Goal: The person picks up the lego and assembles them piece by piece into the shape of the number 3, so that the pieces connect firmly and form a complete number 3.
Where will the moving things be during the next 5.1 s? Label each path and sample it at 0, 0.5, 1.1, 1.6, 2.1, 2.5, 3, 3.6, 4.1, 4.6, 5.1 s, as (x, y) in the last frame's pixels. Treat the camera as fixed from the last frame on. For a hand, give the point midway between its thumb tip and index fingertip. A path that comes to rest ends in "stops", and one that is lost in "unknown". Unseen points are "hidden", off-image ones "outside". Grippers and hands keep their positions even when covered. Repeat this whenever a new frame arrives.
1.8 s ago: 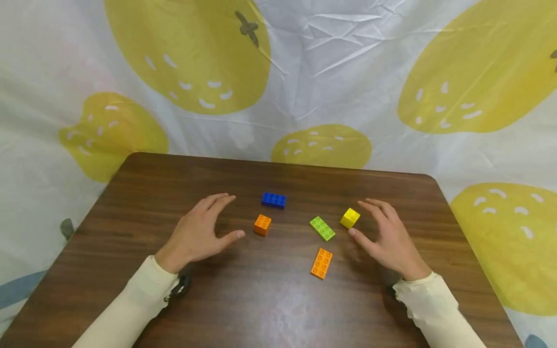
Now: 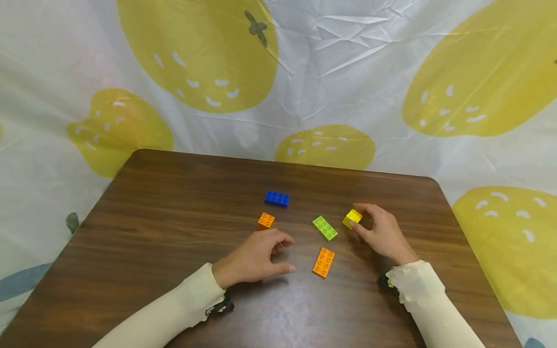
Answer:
yellow square lego brick: (352, 219) (353, 220) (353, 220) (353, 220) (352, 222) (350, 225) (345, 228) (341, 233) (332, 238) (325, 243) (319, 249)
flat orange rectangular lego plate: (324, 262) (324, 262) (324, 262) (324, 262) (325, 263) (326, 264) (327, 262) (326, 263) (319, 264) (314, 264) (309, 265)
left hand: (297, 252) (309, 261) (316, 263) (320, 261) (321, 259) (322, 263) (325, 262) (321, 259) (313, 258) (307, 258) (302, 258)
right hand: (352, 212) (353, 215) (353, 215) (353, 215) (354, 217) (350, 220) (345, 224) (341, 227) (334, 232) (328, 238) (322, 243)

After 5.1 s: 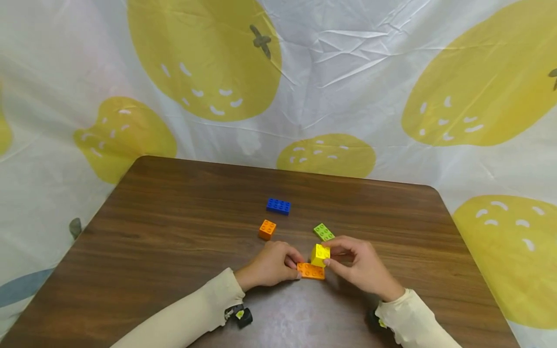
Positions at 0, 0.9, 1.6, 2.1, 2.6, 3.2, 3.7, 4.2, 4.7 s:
right hand: (323, 250) (319, 253) (317, 254) (317, 254) (317, 256) (316, 255) (313, 247) (308, 231) (304, 212)

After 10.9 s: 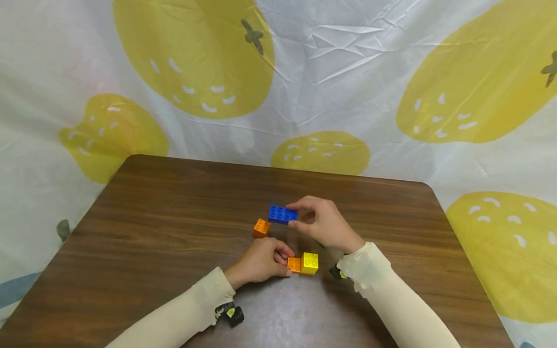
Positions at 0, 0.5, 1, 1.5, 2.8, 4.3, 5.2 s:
blue rectangular lego brick: (283, 215) (287, 220) (289, 226) (292, 231) (302, 244) (303, 255) (306, 257)
left hand: (295, 261) (295, 260) (294, 258) (292, 247) (293, 239) (293, 249) (296, 252)
right hand: (291, 215) (296, 220) (297, 225) (299, 229) (309, 242) (310, 253) (313, 254)

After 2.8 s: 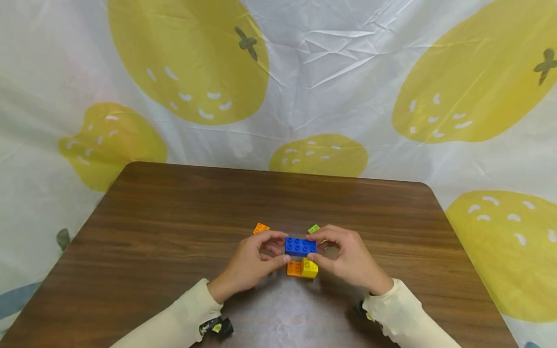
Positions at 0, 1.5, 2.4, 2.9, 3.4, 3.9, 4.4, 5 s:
blue rectangular lego brick: (300, 247) (302, 258) stops
left hand: (291, 242) (292, 252) stops
right hand: (307, 245) (309, 256) (312, 257) (312, 258) (313, 260) (310, 259) (311, 249) (308, 236)

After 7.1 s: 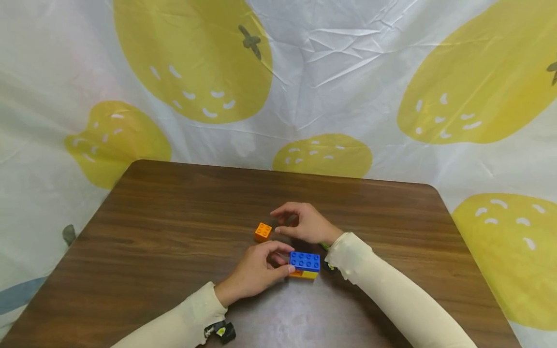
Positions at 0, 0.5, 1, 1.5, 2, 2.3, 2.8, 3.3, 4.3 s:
orange square lego brick: (263, 232) (263, 232) (263, 234) (266, 234) (272, 230) (274, 229) (278, 226) (283, 227) (293, 231)
right hand: (278, 221) (272, 228) (269, 228) (271, 228) (275, 224) (278, 223) (282, 221) (286, 221) (295, 226)

